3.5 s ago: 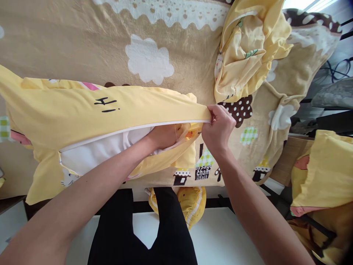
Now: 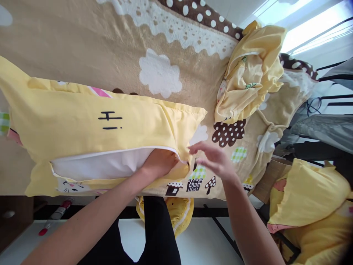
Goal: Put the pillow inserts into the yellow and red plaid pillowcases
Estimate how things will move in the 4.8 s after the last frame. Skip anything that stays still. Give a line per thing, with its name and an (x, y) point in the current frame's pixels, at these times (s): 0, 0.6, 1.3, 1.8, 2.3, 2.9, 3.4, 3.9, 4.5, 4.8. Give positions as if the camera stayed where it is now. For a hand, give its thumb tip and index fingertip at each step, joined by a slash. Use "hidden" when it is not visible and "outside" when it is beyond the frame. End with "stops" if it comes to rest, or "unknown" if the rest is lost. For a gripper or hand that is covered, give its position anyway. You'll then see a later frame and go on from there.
yellow bunny pillowcase: (105, 136) (110, 133) (104, 147) (115, 146) (113, 178) (114, 172) (116, 122) (105, 130) (103, 130) (101, 139)
white pillow insert: (105, 163) (137, 163) (140, 184) (142, 195) (135, 220) (146, 211) (120, 148) (111, 163) (104, 163) (117, 166)
left hand: (176, 158)/(177, 156) (130, 142)/(141, 125) (93, 181)/(115, 172) (114, 170)/(130, 154) (151, 158)/(142, 148) (133, 143)/(129, 146) (102, 95)/(92, 99) (77, 105)/(63, 112) (150, 157)/(154, 156) (177, 169)/(178, 169)
right hand: (194, 153)/(191, 148) (197, 115)/(197, 116) (202, 123)/(201, 123) (227, 140)/(221, 137) (231, 141)/(226, 143) (236, 134)/(231, 136) (200, 149)/(193, 147) (198, 155)/(196, 157) (174, 176)/(177, 175) (186, 175)/(187, 180)

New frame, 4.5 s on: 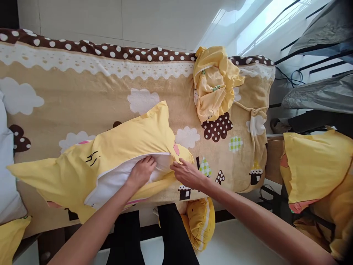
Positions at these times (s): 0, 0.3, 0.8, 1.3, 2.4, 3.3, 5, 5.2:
yellow bunny pillowcase: (113, 155) (113, 162) (117, 164) (116, 168) (124, 156) (124, 187) (145, 197) (140, 158)
white pillow insert: (119, 179) (129, 180) (135, 179) hidden (132, 178) (116, 169) (141, 175) (140, 178)
left hand: (153, 166)/(156, 165) (177, 170)/(179, 171) (185, 166)/(186, 166) unknown
right hand: (176, 177)/(178, 176) (184, 173)/(186, 177) (189, 174)/(191, 181) (196, 180)/(197, 189) (187, 166)/(187, 160) (185, 156)/(185, 163) (212, 191)/(209, 198) (191, 190)/(190, 187)

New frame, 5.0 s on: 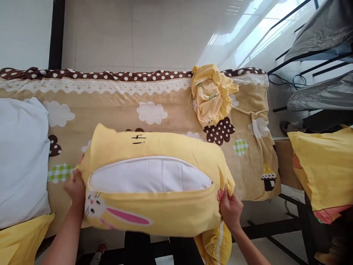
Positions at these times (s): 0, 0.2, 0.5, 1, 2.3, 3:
yellow bunny pillowcase: (154, 195) (149, 159) (152, 158) (152, 170) (125, 173) (124, 166)
white pillow insert: (150, 175) (149, 177) (154, 173) (131, 184) (129, 191) (120, 183)
right hand: (217, 188)/(216, 197) (199, 191)/(198, 190) (192, 151)/(193, 151) (172, 208)/(169, 218) (176, 179)/(174, 171) (177, 150)/(171, 146)

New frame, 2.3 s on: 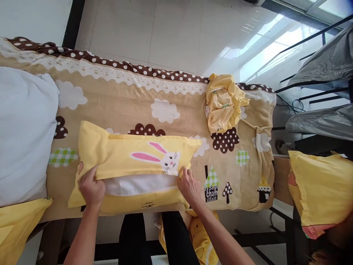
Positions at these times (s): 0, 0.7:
yellow bunny pillowcase: (135, 166) (133, 159)
white pillow insert: (138, 184) (127, 175)
left hand: (96, 176)/(98, 165) (177, 164)/(179, 151)
right hand: (184, 178)/(182, 170) (192, 150)/(186, 145)

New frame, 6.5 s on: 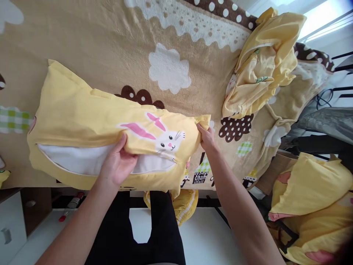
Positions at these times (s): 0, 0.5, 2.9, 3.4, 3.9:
yellow bunny pillowcase: (113, 132) (108, 138) (120, 142) (121, 140) (128, 128)
white pillow insert: (94, 160) (132, 177) hidden (112, 171) (113, 148)
left hand: (124, 132)/(132, 130) (76, 154)/(87, 135) unknown
right hand: (194, 123)/(195, 124) (207, 103)/(208, 105) (189, 193)/(189, 204) (195, 194)/(189, 189) (193, 162)/(186, 161)

